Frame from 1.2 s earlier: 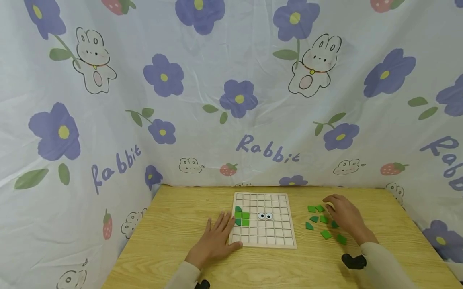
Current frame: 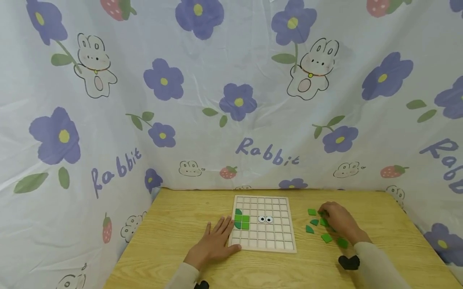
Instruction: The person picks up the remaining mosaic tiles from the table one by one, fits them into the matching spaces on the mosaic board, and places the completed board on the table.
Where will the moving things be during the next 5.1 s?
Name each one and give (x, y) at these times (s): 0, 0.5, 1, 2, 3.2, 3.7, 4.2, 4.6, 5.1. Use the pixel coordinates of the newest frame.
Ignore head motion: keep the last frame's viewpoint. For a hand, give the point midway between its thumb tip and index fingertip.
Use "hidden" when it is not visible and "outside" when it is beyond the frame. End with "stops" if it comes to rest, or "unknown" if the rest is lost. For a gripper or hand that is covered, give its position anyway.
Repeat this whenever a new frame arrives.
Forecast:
light green square tile: (322, 213) (321, 213) (322, 214) (320, 212) (310, 207) (302, 204) (295, 201) (288, 200) (281, 200)
right hand: (312, 213) (311, 214) (312, 215) (309, 210) (300, 205) (294, 203) (287, 203) (279, 202) (272, 201)

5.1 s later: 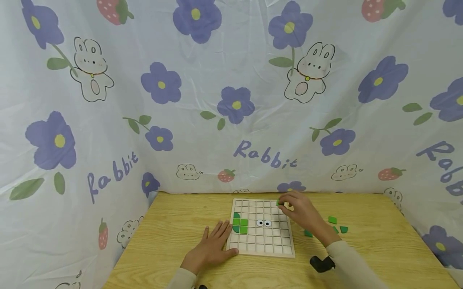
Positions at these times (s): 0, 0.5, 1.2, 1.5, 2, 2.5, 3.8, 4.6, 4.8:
light green square tile: (279, 203) (271, 203) (260, 207) (256, 211) (252, 216) (252, 221) stops
right hand: (271, 204) (264, 206) (253, 210) (250, 214) (246, 218) stops

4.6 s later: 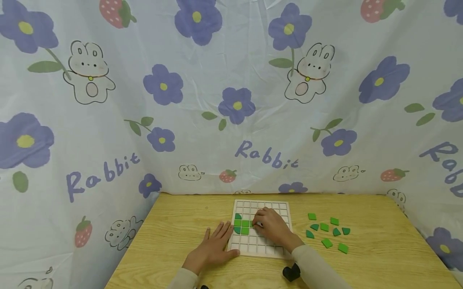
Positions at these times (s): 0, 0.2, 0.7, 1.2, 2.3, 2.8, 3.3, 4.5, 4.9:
right hand: (246, 224) (247, 223) (254, 219) (268, 214) (299, 211) (304, 212) stops

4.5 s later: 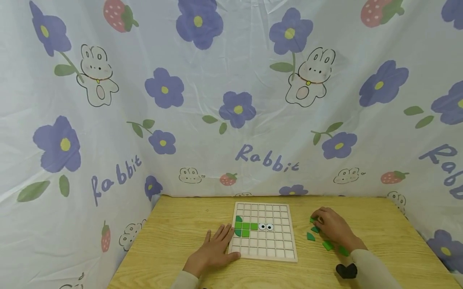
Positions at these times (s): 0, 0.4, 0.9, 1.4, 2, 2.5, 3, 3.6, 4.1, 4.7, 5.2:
light green square tile: (313, 220) (312, 220) (310, 219) (307, 218) (300, 216) (295, 216) (286, 216) (281, 221) (278, 225) stops
right hand: (304, 220) (303, 218) (301, 217) (299, 217) (291, 216) (286, 215) (278, 217) (273, 223) (271, 226) stops

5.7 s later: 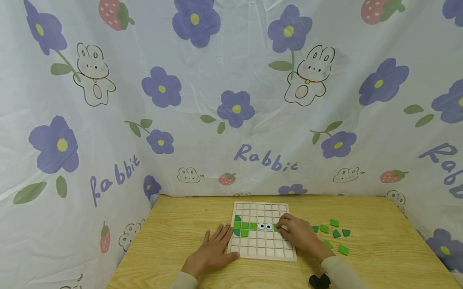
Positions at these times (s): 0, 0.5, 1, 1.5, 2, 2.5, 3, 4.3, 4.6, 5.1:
light green square tile: (325, 229) (325, 229) (325, 229) (325, 229) (325, 229) (325, 229) (324, 230) (321, 227) (317, 226) (307, 225)
right hand: (270, 228) (273, 227) (288, 224) (306, 220) (317, 221) (314, 228) (314, 229) (311, 225) (307, 224) (298, 224)

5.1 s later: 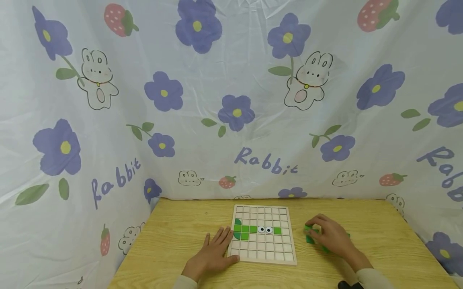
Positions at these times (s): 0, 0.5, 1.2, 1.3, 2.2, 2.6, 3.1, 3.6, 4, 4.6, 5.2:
light green square tile: (307, 228) (295, 227) (276, 227) (273, 228) (255, 232) (253, 235) stops
right hand: (298, 227) (287, 226) (268, 228) (265, 228) (247, 234) (245, 235) (246, 237) (246, 237) (247, 237) (251, 235) (268, 230)

